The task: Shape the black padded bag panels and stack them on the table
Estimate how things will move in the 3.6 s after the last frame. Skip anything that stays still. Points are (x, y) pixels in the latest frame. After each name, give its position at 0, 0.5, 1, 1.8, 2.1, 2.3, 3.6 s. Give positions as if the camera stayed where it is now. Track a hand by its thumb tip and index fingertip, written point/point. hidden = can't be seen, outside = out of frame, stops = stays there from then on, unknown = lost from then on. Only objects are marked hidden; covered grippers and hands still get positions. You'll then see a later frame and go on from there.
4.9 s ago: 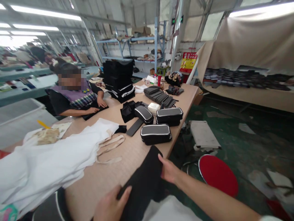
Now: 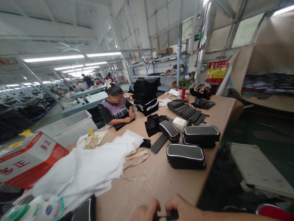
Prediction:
first bundle of black padded panels: (166, 217) (167, 209) (171, 210) (167, 191) (167, 188) (170, 187) (187, 147)
second bundle of black padded panels: (84, 211) (84, 211) (84, 211) (84, 211) (84, 211) (84, 211) outside
right hand: outside (164, 210)/(176, 212) (167, 220)/(174, 207) (187, 195)/(180, 174) (186, 192)/(176, 176) (193, 190)/(182, 178) outside/(119, 214)

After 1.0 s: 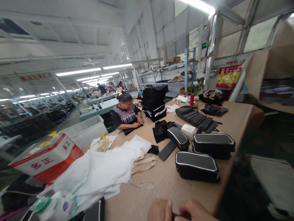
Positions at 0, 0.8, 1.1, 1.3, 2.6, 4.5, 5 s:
first bundle of black padded panels: (179, 217) (175, 198) (175, 195) (177, 194) (196, 152) stops
second bundle of black padded panels: (94, 212) (94, 212) (94, 212) (94, 212) outside (193, 182) (211, 177)
left hand: (166, 195)/(169, 207) (159, 208)/(156, 191) (159, 205)/(160, 190) (158, 196)/(162, 184) outside (180, 185)/(178, 186) (204, 184)/(199, 187)
right hand: outside/(181, 213) (196, 204)/(189, 180) (195, 201)/(184, 182) (203, 199)/(191, 185) outside/(127, 215) (215, 199)/(211, 210) unknown

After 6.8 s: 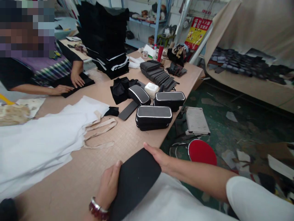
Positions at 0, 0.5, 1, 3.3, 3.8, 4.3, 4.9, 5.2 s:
second bundle of black padded panels: (134, 182) (132, 179) (137, 175) hidden hidden (153, 201) (133, 158) (129, 151)
right hand: (145, 142)/(142, 157) (139, 147)/(140, 153) (146, 149)/(145, 154) unknown

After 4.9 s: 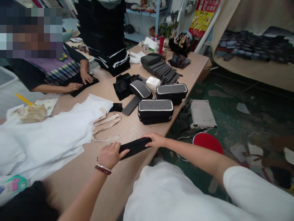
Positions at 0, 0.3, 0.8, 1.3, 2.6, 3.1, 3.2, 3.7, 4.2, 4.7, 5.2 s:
second bundle of black padded panels: (133, 147) (133, 144) (130, 148) (154, 101) (156, 106) stops
third bundle of black padded panels: (30, 204) (30, 204) (30, 204) (30, 204) (30, 204) outside outside (34, 210) (72, 184) (66, 185) (83, 171)
fourth bundle of black padded panels: hidden hidden hidden hidden outside outside outside outside (78, 193) (78, 186) (92, 184)
left hand: (128, 150)/(120, 150) (123, 152)/(121, 145) (114, 157)/(117, 147) (134, 112)/(140, 101) outside unknown
right hand: (146, 148)/(140, 139) (150, 143)/(146, 132) (146, 143)/(140, 139) (177, 109)/(169, 101) (17, 218)/(35, 191) outside/(19, 218) outside/(23, 218) (80, 185)/(64, 183) (96, 171)/(97, 160) (94, 182)/(93, 159) (98, 168)/(98, 155)

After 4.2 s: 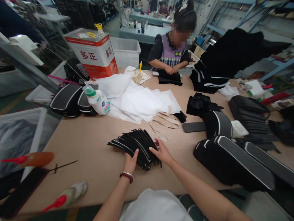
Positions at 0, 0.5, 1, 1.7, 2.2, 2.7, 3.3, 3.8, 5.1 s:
third bundle of black padded panels: (145, 145) (143, 143) (149, 142) (176, 170) (189, 178) (191, 177) (199, 186) (203, 193) (210, 184)
fourth bundle of black padded panels: (129, 147) (128, 141) (131, 149) (120, 137) stops
left hand: (138, 149)/(133, 146) (141, 142)/(128, 143) (137, 147)/(127, 147) (163, 147)/(160, 138) (191, 165)/(187, 164) (194, 170)/(188, 165) (199, 175)/(195, 171) (204, 177)/(199, 174) (202, 173)/(194, 167)
right hand: (151, 149)/(154, 141) (144, 155)/(152, 137) (151, 147)/(155, 138) (181, 171)/(176, 164) (198, 182)/(199, 184) (202, 187)/(200, 188) (205, 198)/(196, 195) (207, 203)/(198, 200) (225, 198)/(215, 197)

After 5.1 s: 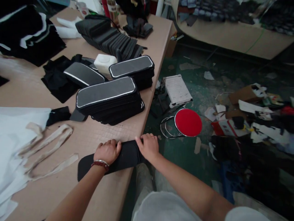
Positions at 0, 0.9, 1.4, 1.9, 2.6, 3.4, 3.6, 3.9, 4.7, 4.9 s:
third bundle of black padded panels: (115, 158) (120, 162) (128, 171) (139, 200) (188, 194) outside outside outside outside outside
left hand: (120, 144)/(116, 145) (119, 152)/(119, 148) (132, 165)/(118, 170) (150, 200)/(124, 210) outside/(176, 220) unknown
right hand: (139, 137)/(142, 141) (157, 147)/(148, 147) (166, 133)/(144, 135) (173, 140)/(148, 147) (209, 132)/(183, 140) (171, 169)/(179, 180) (170, 171)/(178, 183) (204, 138)/(180, 142) outside/(173, 208) (155, 215)/(170, 198)

